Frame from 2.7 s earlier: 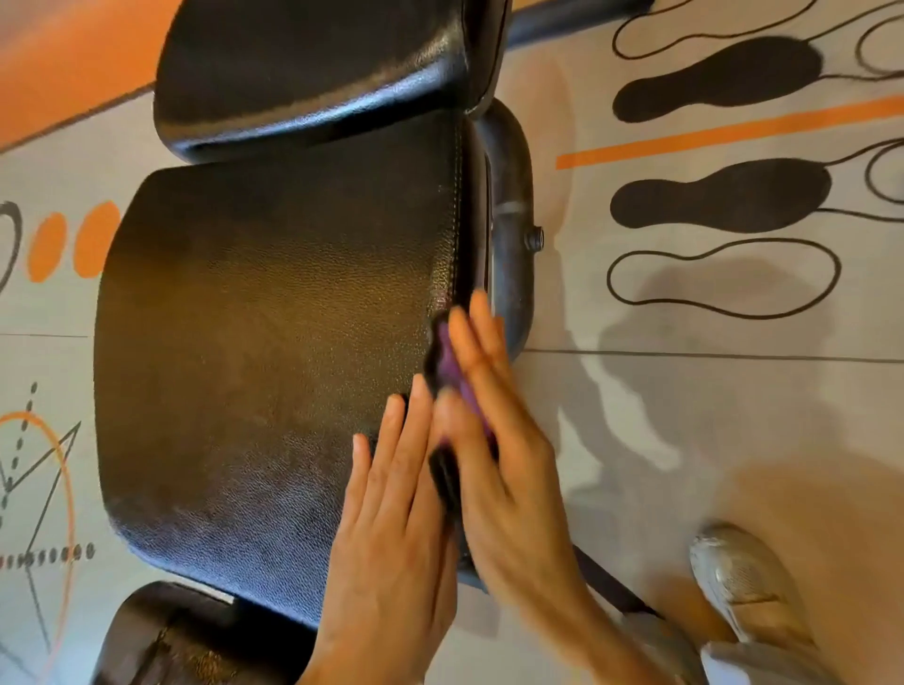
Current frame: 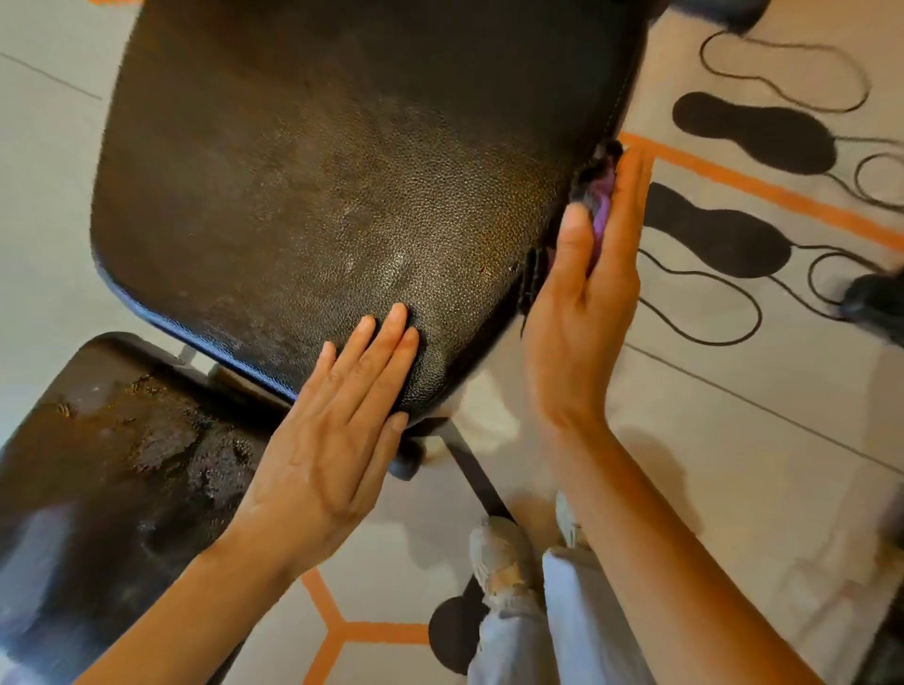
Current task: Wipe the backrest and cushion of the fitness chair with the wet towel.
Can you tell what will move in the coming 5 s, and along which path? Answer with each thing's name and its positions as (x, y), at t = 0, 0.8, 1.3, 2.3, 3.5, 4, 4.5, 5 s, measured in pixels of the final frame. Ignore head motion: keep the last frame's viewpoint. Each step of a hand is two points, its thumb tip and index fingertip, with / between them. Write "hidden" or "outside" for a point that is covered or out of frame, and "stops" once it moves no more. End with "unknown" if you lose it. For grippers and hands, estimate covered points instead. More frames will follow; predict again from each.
purple towel with black trim: (589, 212) (396, 360) (203, 459) (225, 438) (245, 443) (168, 474) (101, 557) (142, 386)
left hand: (387, 413)/(396, 325) (246, 526)/(217, 418) (100, 568)/(90, 476) (113, 546)/(130, 463) (107, 544)/(123, 459) (32, 533)/(37, 451) stops
right hand: (580, 221)/(638, 176) (374, 368)/(380, 246) (187, 463)/(180, 375) (188, 457)/(218, 392) (213, 464)/(233, 399) (122, 488)/(152, 422) (63, 588)/(84, 514) (109, 397)/(129, 338)

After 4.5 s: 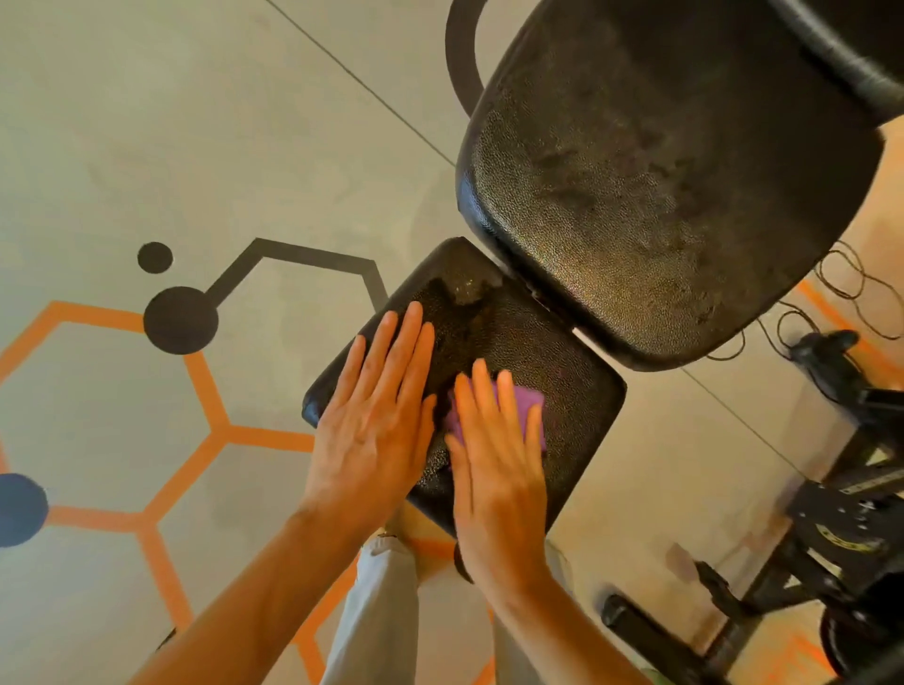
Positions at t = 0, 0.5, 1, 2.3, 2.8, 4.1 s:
purple towel with black trim: (497, 418) (517, 292) (485, 304) (482, 381) (403, 323) (365, 410)
left hand: (430, 390)/(421, 326) (429, 390)/(419, 322) (401, 391)/(383, 323) (372, 400)/(337, 335) (351, 419)/(306, 365) (390, 483)/(334, 454)
right hand: (456, 438)/(464, 384) (489, 293)/(500, 248) (444, 311)/(455, 259) (457, 419)/(432, 369) (372, 357)/(349, 310) (363, 440)/(328, 392)

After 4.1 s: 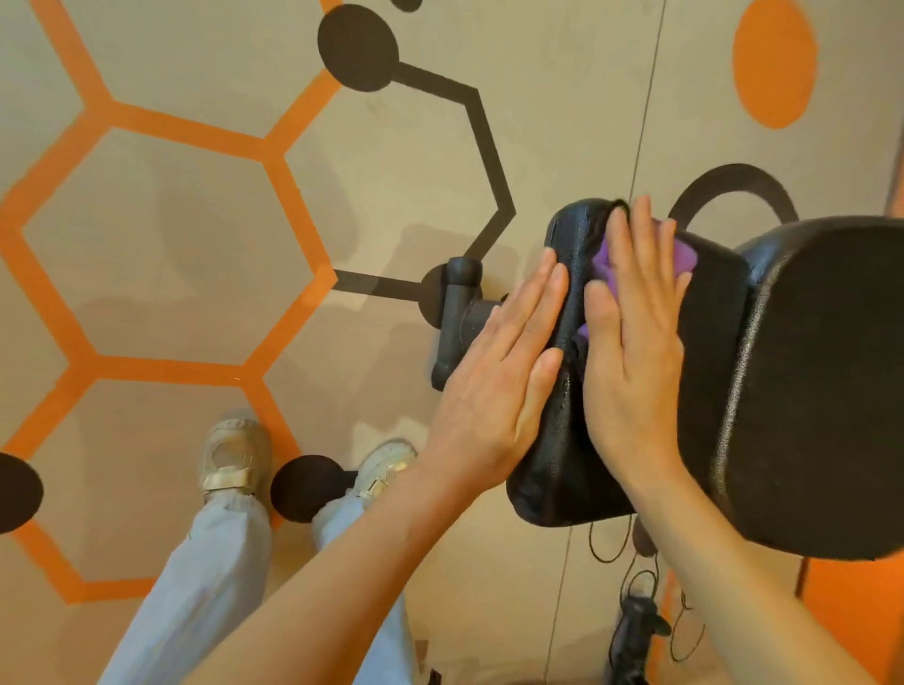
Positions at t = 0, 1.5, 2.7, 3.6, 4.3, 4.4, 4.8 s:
purple towel with black trim: (636, 268) (643, 454) (639, 428) (575, 490) (570, 401) (568, 403) (554, 438)
left hand: (555, 341)/(551, 265) (563, 388)/(575, 309) (632, 348)/(686, 318) (611, 365)/(668, 363) (576, 282)/(656, 295) (578, 280)/(656, 293) (579, 276)/(665, 288)
right hand: (595, 286)/(619, 222) (614, 448)/(653, 399) (583, 416)/(624, 366) (546, 466)/(590, 458) (557, 353)/(608, 355) (549, 377)/(592, 365) (543, 407)/(579, 404)

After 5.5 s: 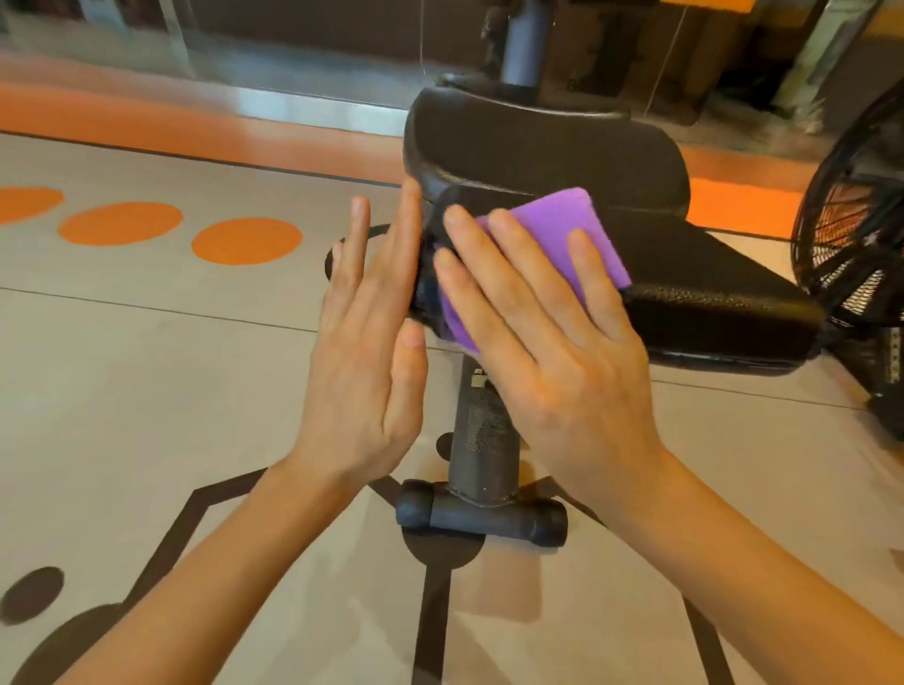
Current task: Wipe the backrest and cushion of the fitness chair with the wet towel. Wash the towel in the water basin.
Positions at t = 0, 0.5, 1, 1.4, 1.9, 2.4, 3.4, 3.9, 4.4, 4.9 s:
purple towel with black trim: (523, 264) (669, 310) (821, 303) outside hidden hidden hidden hidden hidden outside
left hand: (425, 294)/(410, 194) (433, 306)/(404, 204) (733, 286)/(745, 217) outside unknown
right hand: (511, 303)/(483, 237) (633, 341)/(609, 284) (752, 360)/(744, 301) outside unknown

